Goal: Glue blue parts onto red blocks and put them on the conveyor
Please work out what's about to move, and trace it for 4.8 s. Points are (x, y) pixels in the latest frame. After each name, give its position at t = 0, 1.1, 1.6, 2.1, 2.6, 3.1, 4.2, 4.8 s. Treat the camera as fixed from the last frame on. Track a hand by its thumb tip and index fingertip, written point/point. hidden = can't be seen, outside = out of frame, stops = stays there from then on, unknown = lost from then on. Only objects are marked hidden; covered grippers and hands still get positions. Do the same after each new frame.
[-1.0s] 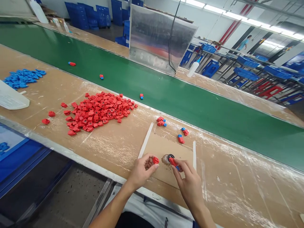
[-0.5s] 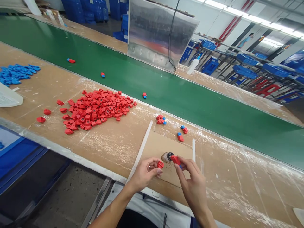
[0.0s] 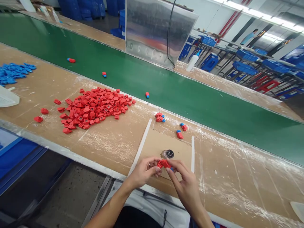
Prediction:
small red block: (160, 165) (192, 176) hidden hidden hidden hidden hidden hidden
red block with blue tip: (167, 165) (201, 181) hidden hidden hidden hidden hidden hidden
small red block: hidden hidden hidden (120, 122) (125, 143) (150, 151) (150, 154) (161, 164)
red block with blue tip: (148, 95) (148, 95) (148, 95) (148, 95) (167, 99) (187, 143) (168, 159) (171, 162)
left hand: (162, 168)/(165, 163) (143, 149)/(143, 139) (119, 115)/(118, 113) (121, 123)/(118, 123) (128, 145)/(128, 140) (153, 155)/(151, 151) (153, 158)/(151, 155) (165, 170)/(165, 165)
right hand: (169, 169)/(166, 162) (202, 191)/(202, 180) unknown

